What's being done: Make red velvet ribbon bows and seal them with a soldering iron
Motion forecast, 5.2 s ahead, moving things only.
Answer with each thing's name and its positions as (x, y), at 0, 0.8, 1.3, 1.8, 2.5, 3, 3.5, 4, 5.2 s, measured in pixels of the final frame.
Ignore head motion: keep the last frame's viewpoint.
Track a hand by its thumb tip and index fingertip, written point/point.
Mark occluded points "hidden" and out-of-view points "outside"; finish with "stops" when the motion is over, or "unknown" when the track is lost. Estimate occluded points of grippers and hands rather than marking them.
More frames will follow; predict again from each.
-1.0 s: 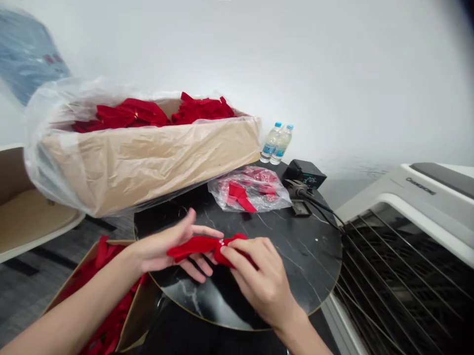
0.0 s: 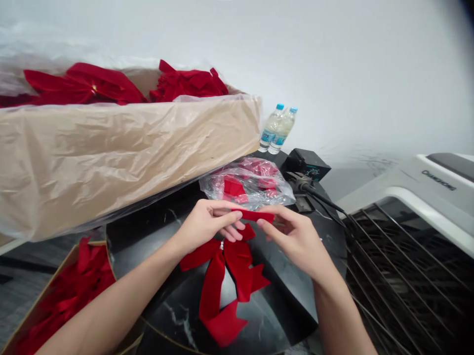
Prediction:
short red velvet strip: (252, 215) (243, 219) (244, 219) (242, 226) (245, 225) (244, 228) (243, 231) (243, 234) (249, 233)
left hand: (245, 215)/(248, 211) (243, 228)/(241, 208) (237, 219)/(245, 214) (240, 237)/(243, 224) (243, 229)/(241, 217) (241, 236)/(240, 223) (240, 238)/(243, 227) (239, 244)/(241, 231) (228, 238)/(229, 230)
right hand: (259, 221)/(254, 214) (254, 225)/(256, 218) (250, 230)/(250, 211) (253, 232)/(253, 228) (251, 226)/(253, 216) (244, 232)/(241, 228) (242, 236)/(240, 231) (248, 235)/(244, 231) (251, 240)/(250, 246)

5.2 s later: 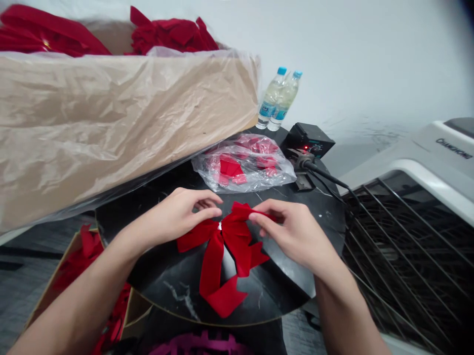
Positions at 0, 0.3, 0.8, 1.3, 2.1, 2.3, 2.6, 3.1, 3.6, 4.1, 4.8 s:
red velvet ribbon bow: (220, 231) (219, 235) (230, 280) (260, 283) (268, 269) (262, 270) (266, 261) (265, 259) (268, 262) (274, 266) (278, 275)
short red velvet strip: (247, 212) (257, 243) (277, 284) (306, 270) (275, 254) (264, 252) (259, 249) (254, 243) (255, 246) (263, 254) (274, 269)
left hand: (225, 218)/(225, 211) (219, 234)/(218, 231) (232, 289)/(241, 258) (254, 257)/(263, 261) (270, 249)/(259, 247) (270, 255)/(262, 259) (266, 257)/(255, 261) (264, 253)/(253, 255) (269, 257)/(258, 252) (269, 255)/(265, 254) (271, 273)/(266, 257)
right hand: (250, 218)/(248, 225) (259, 248)/(255, 249) (285, 300)/(286, 305) (315, 283)/(318, 293) (284, 274)/(275, 274) (268, 264)/(263, 268) (263, 263)/(259, 269) (270, 268)/(265, 265) (272, 270)/(272, 277) (277, 274)/(277, 280) (284, 279)/(290, 291)

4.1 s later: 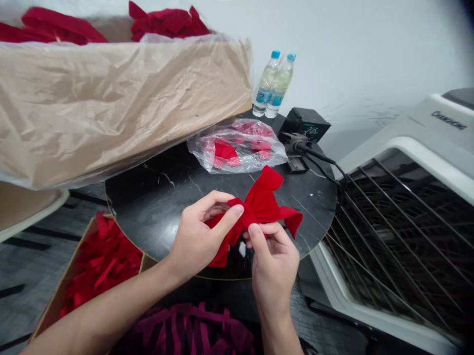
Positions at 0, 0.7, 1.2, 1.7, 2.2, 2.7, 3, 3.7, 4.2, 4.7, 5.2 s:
red velvet ribbon bow: (245, 214) (249, 221) (250, 229) (247, 230) (247, 230) (244, 241) (227, 274) (214, 239) (205, 235) (201, 255) (216, 269)
short red velvet strip: (239, 209) (248, 221) (250, 229) (247, 231) (246, 232) hidden hidden hidden hidden hidden (226, 286)
left hand: (242, 207)/(240, 207) (245, 223)/(241, 211) (246, 222)/(244, 218) (246, 230)/(240, 222) (250, 241)/(251, 233) (229, 238)/(229, 239) (228, 275)/(221, 274) (221, 247)/(214, 238) (210, 230)/(211, 230) (207, 262)/(201, 248) (218, 264)/(216, 266)
right hand: (251, 225)/(252, 232) (256, 228)/(261, 238) (259, 235)/(266, 246) (254, 240)/(262, 246) (253, 241)/(259, 247) (258, 269)/(258, 278) (252, 318)/(252, 316) (252, 308)/(231, 301) (252, 302)/(232, 306) (243, 252)/(229, 245) (254, 249)/(242, 251)

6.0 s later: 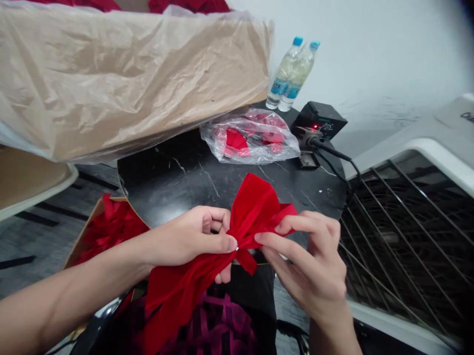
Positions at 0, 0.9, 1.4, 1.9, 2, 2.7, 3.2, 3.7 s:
red velvet ribbon bow: (237, 247) (238, 242) (244, 251) (241, 250) (240, 249) (247, 241) (250, 231) (254, 234)
short red velvet strip: (247, 260) (246, 251) (249, 256) (242, 254) (240, 251) (269, 248) (271, 231) hidden
left hand: (248, 241)/(224, 237) (246, 240)/(233, 242) (253, 247)/(237, 235) (250, 266)/(244, 226) (246, 268)/(249, 227) (257, 247)/(258, 215) (251, 244)/(251, 236) (246, 248)/(255, 237)
right hand: (268, 238)/(258, 239) (273, 269)/(251, 257) (279, 292)/(247, 273) (260, 263)/(243, 262) (260, 259)/(244, 255) (285, 276)/(274, 263) (269, 236)/(255, 246) (258, 239)/(250, 256)

